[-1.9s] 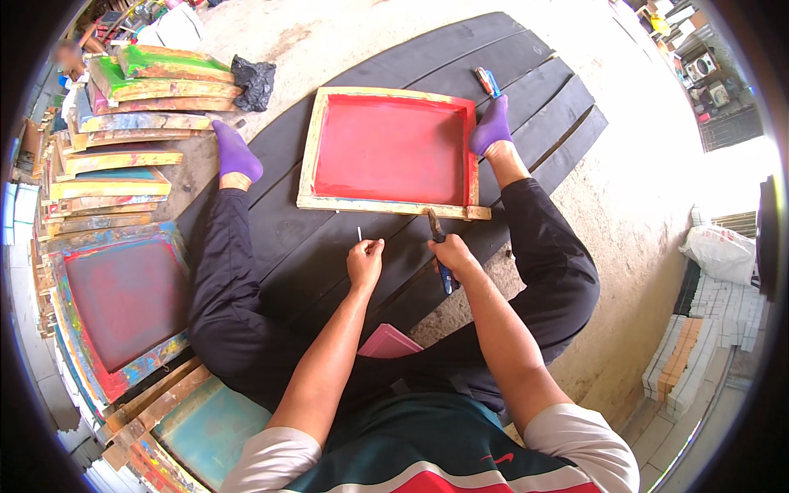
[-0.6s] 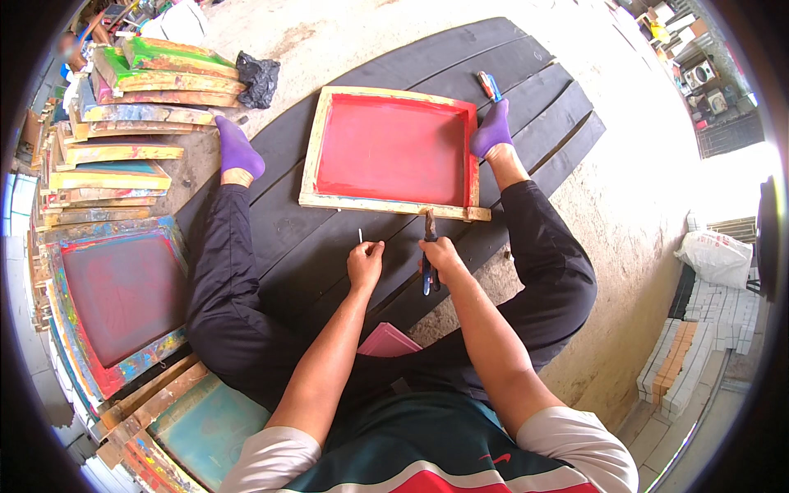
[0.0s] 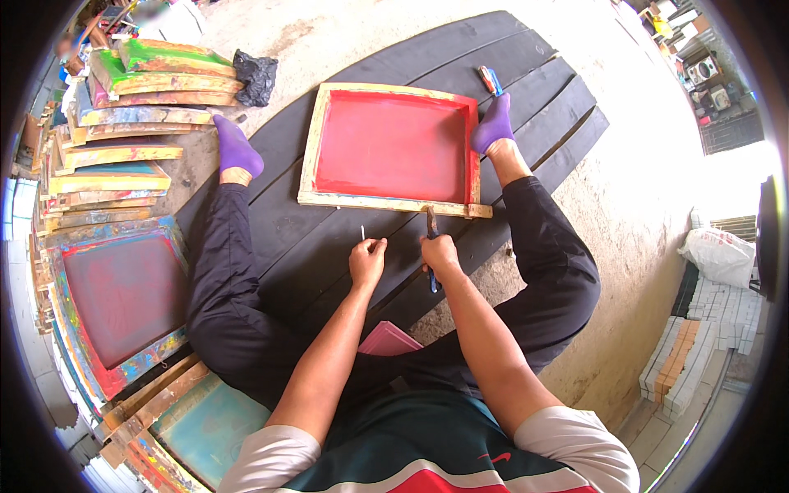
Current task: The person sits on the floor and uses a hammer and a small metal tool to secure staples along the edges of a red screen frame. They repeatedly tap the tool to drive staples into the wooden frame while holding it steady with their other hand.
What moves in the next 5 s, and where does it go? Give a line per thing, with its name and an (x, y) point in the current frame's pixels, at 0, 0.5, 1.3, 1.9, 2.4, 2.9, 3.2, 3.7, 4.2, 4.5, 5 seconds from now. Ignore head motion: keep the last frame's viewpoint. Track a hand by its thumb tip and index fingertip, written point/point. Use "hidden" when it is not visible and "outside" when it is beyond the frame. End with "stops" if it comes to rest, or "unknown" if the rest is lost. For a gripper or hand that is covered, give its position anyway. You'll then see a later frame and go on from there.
blue-handled pliers: (433, 244) (426, 249) (369, 257) (430, 246) (439, 239) (437, 241) (437, 241) (383, 255) (376, 256) (409, 250) (424, 245)
red-handled screwdriver: (366, 249) (366, 247) (322, 249) (293, 235) (316, 240) (324, 240) (327, 239) (341, 242) (300, 241) (267, 235) (310, 238)
left hand: (384, 238)/(379, 244) (385, 233)/(383, 238) (328, 220)/(327, 224) (308, 217)/(302, 221) (334, 229)/(328, 231) (341, 229)/(336, 231) (346, 227)/(341, 229) (357, 224)/(356, 222) (311, 219)/(308, 224) (283, 213)/(278, 218) (330, 225)/(323, 227)
right hand: (422, 238)/(427, 252) (412, 243)/(416, 255) (363, 267)/(364, 263) (419, 247)/(423, 253) (429, 240)/(435, 247) (428, 244)/(432, 249) (425, 242)/(428, 249) (374, 266)/(378, 270) (370, 260)/(373, 266) (400, 250)/(402, 258) (414, 240)/(418, 251)

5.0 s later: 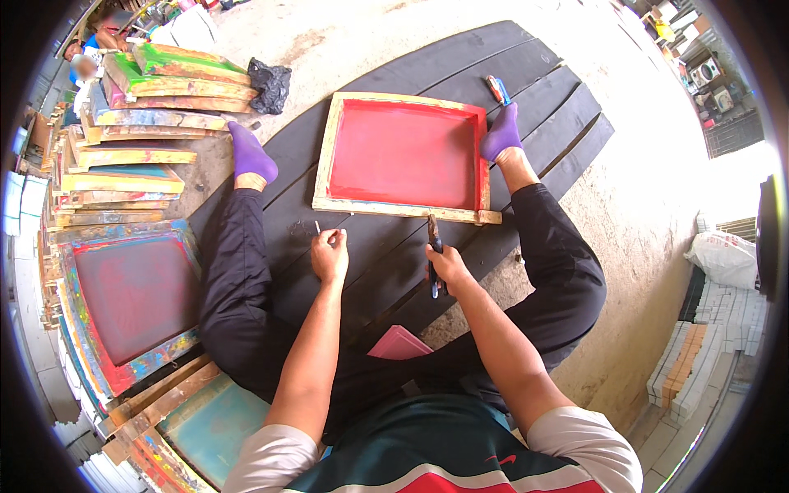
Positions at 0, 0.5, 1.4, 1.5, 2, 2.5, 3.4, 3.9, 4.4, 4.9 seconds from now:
blue-handled pliers: (435, 251) (437, 249) (392, 260) (387, 261) (378, 260) (438, 248) (442, 245) stops
red-handled screwdriver: (323, 244) (332, 246) (352, 254) (348, 254) (298, 251) (301, 244) (320, 243) (328, 244) (335, 246) (335, 246)
left hand: (342, 231)/(336, 233) (352, 234)/(345, 236) (366, 233)/(367, 230) (361, 234)/(361, 232) (306, 224)/(304, 227) (318, 224)/(313, 233) (337, 228)/(333, 238) (347, 232)/(341, 239) (353, 234)/(347, 241) (353, 234)/(347, 241)
right hand: (425, 247)/(429, 258) (424, 247)/(430, 260) (381, 262)/(387, 275) (374, 262)/(381, 276) (369, 259)/(375, 268) (429, 241)/(432, 255) (433, 244)/(443, 257) (437, 244)/(451, 245) (438, 247)/(447, 253) (433, 240)/(442, 256)

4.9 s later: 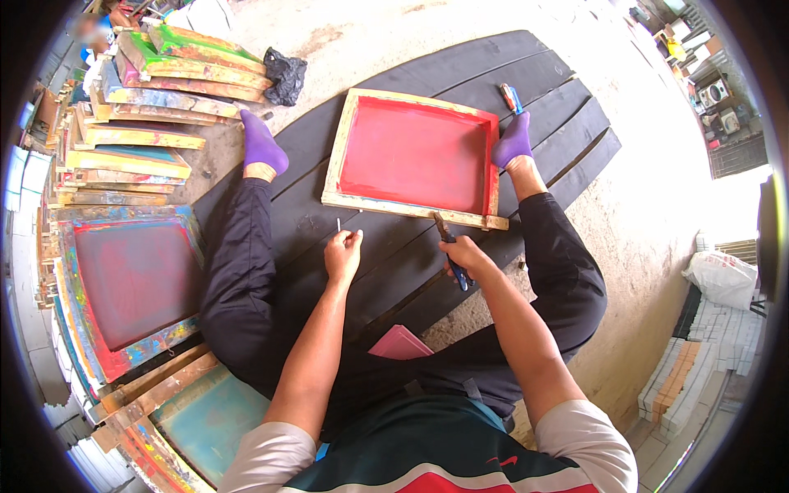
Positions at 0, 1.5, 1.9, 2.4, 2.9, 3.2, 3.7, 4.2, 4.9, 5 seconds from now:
blue-handled pliers: (451, 246) (449, 250) (449, 246) (384, 257) (365, 254) (379, 257) (411, 262) (422, 257) stops
red-handled screwdriver: (341, 243) (347, 246) (346, 245) (336, 255) (296, 229) (336, 241) (332, 243) (319, 243) (324, 247) (325, 246)
left hand: (361, 231)/(354, 238) (367, 236)/(361, 242) (366, 234)/(361, 237) (353, 232)/(355, 236) (315, 207)/(313, 219) (355, 226)/(355, 229) (350, 236)/(345, 235) (337, 234)/(332, 229) (344, 238)/(334, 238) (342, 238)/(333, 238)
right hand: (439, 243)/(447, 259) (436, 243)/(441, 258) (442, 247)/(455, 249) (379, 262)/(391, 257) (354, 256)/(363, 265) (368, 260)/(376, 270) (402, 264)/(408, 273) (413, 258)/(417, 268) stops

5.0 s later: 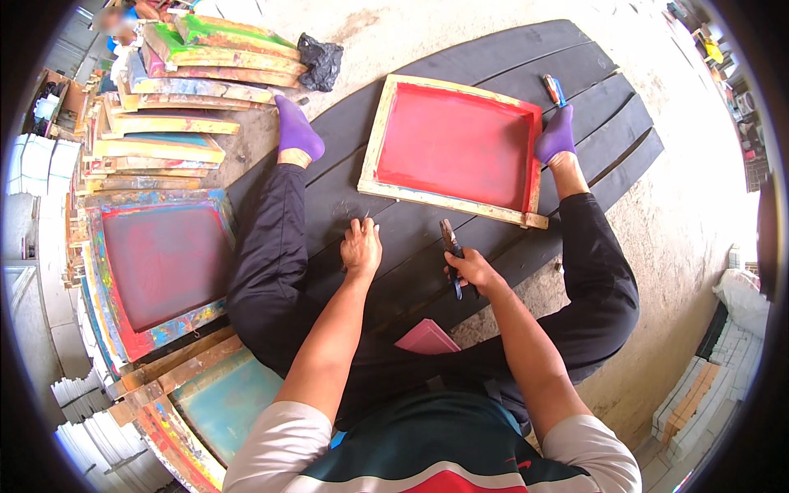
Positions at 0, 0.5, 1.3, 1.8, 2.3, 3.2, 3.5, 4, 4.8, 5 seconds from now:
blue-handled pliers: (455, 254) (453, 254) (473, 245) (476, 242) (480, 232) (459, 246) (436, 248) (429, 249) (476, 239) (480, 239)
red-handled screwdriver: (360, 234) (337, 227) (391, 244) (413, 241) (415, 240) (409, 233) (389, 231) (333, 210) (378, 224) (381, 225)
left hand: (377, 227)/(369, 226) (347, 212)/(340, 214) (392, 221)/(390, 218) (421, 231)/(422, 238) (423, 233)/(423, 240) (420, 229)/(420, 236) (404, 227)/(402, 233) (340, 206)/(335, 214) (390, 219)/(382, 227) (393, 220)/(385, 228)
right hand: (446, 254)/(449, 260) (446, 254)/(450, 260) (465, 244)/(467, 251) (465, 237)/(470, 245) (472, 234)/(487, 243) (459, 251)/(470, 244) (433, 253)/(445, 246) (418, 251)/(428, 258) (468, 229)/(468, 242) (469, 231)/(471, 245)

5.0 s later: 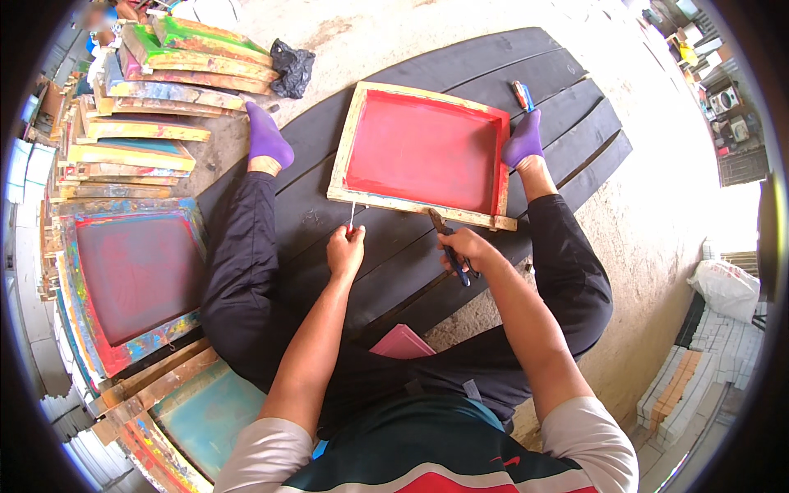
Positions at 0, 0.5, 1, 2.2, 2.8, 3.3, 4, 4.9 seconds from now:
blue-handled pliers: (449, 243) (444, 239) (401, 255) (447, 246) (435, 240) (436, 232) (436, 240) (433, 241)
red-handled screwdriver: (350, 232) (351, 234) (357, 234) (329, 220) (337, 229) (342, 231) (358, 232) (361, 234)
left hand: (362, 226)/(354, 235) (366, 230)/(360, 237) (370, 230)/(371, 235) (339, 216)/(336, 225) (349, 223)/(345, 231) (356, 225)/(352, 232) (370, 231)/(369, 237) (374, 232)/(372, 237)
right hand: (438, 235)/(441, 249) (438, 239)/(451, 243) (394, 259)/(408, 255) (435, 242)/(441, 250) (425, 235)/(430, 244) (431, 235)/(447, 237) (423, 234)/(438, 252) (418, 233)/(429, 245)

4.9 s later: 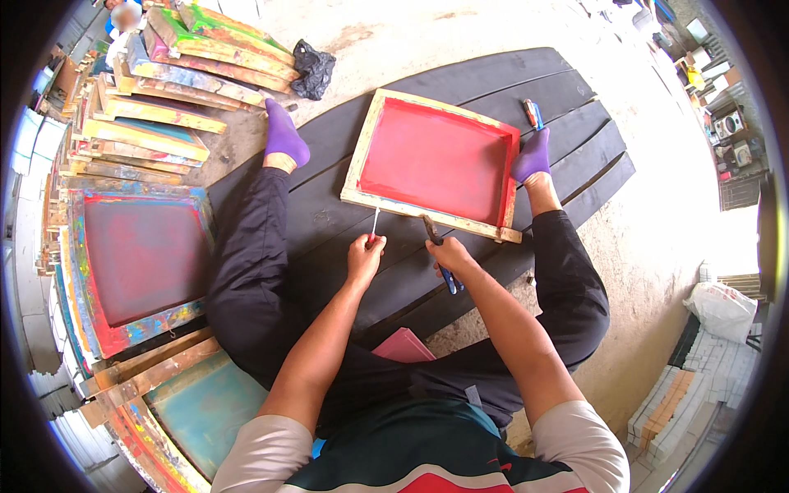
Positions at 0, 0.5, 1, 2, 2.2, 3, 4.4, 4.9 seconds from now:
blue-handled pliers: (440, 250) (443, 243) (448, 239) (455, 247) (455, 244) (447, 242) (448, 243) (409, 257)
right hand: (427, 241)/(436, 253) (440, 245)/(450, 249) (450, 243)/(457, 237) (439, 243)/(456, 251) (443, 244)/(452, 245) (441, 245)/(452, 246) (442, 243)/(455, 244) (399, 265)/(409, 263)

